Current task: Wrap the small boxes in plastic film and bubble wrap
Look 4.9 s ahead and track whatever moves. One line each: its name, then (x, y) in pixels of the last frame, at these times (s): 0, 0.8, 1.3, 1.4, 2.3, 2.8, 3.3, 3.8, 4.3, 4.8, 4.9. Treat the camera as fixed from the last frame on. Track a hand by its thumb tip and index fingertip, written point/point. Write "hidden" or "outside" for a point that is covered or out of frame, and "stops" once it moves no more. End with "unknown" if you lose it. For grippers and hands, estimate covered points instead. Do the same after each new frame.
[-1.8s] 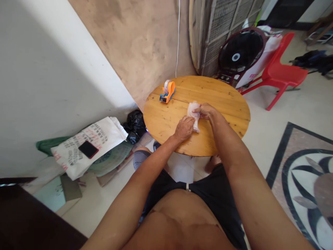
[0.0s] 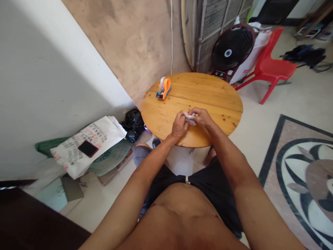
left hand: (187, 122)/(188, 117) (186, 121)/(191, 116) (187, 122)/(190, 120) (187, 122)/(190, 119) (188, 110)/(191, 108) (189, 118)/(190, 107) stops
right hand: (191, 118)/(189, 117) (193, 123)/(188, 121) (195, 125)/(189, 122) (195, 125)/(189, 122) (195, 113)/(190, 109) (195, 113)/(189, 110) (194, 114)/(190, 112) (194, 115)/(190, 114) (197, 116)/(196, 106) (195, 116)/(196, 106) (194, 115)/(195, 106)

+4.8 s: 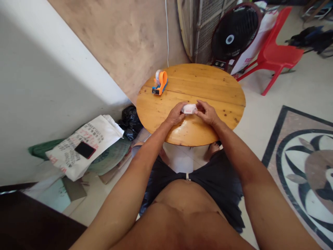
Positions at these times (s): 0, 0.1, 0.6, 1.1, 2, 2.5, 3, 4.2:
left hand: (186, 115)/(188, 104) (186, 114)/(188, 104) (188, 113)/(188, 102) (188, 115)/(184, 98) (182, 114)/(186, 103) stops

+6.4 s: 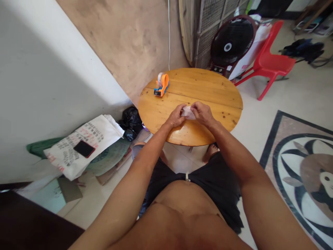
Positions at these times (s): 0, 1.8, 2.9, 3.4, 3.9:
left hand: (188, 117)/(186, 106) (178, 115)/(185, 109) stops
right hand: (192, 109)/(191, 109) (188, 94)/(190, 92) (189, 90)/(193, 88) (187, 102)/(189, 96) (194, 101)/(193, 101)

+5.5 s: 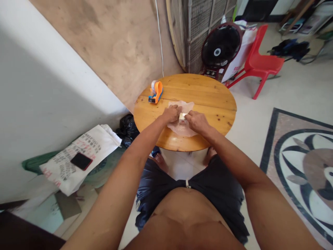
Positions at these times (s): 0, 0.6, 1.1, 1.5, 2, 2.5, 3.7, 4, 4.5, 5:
right hand: (188, 119)/(187, 119) (193, 111)/(189, 108) (190, 108)/(191, 106) (191, 109)/(192, 108) (189, 107)/(192, 107) (189, 107)/(192, 107) (194, 109)/(192, 107) (190, 110)/(187, 107) (184, 123)/(183, 113) (184, 123)/(182, 113)

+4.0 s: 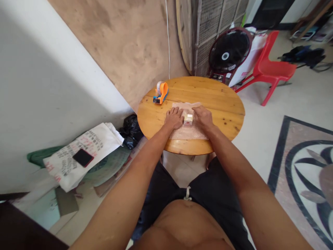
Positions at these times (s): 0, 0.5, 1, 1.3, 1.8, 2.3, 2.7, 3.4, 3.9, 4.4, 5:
left hand: (183, 116)/(183, 110) (183, 116)/(183, 110) (182, 116)/(182, 110) (182, 115)/(182, 110) (182, 115)/(182, 110) (179, 118)/(181, 111) (182, 129)/(184, 121) (186, 133)/(187, 133) (186, 131)/(188, 131) (186, 129)/(189, 129) (185, 120)/(188, 120)
right hand: (195, 111)/(191, 109) (188, 125)/(188, 114) (188, 125)/(187, 115) (188, 124)/(187, 115) (187, 124)/(187, 114) (187, 124)/(187, 113) (188, 124)/(188, 109) (189, 119)/(188, 112) (188, 122)/(187, 113) (188, 122)/(188, 113) (194, 115)/(189, 112)

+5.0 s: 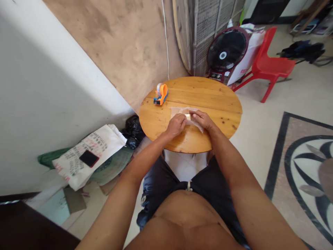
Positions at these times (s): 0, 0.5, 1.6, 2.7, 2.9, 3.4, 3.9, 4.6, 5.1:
left hand: (185, 120)/(187, 120) (185, 117)/(187, 118) (185, 124)/(186, 120) (187, 124)/(187, 115) (187, 124)/(187, 116) (186, 134)/(186, 123) (187, 128)/(188, 127) (187, 117)/(187, 118) (186, 117)/(186, 117)

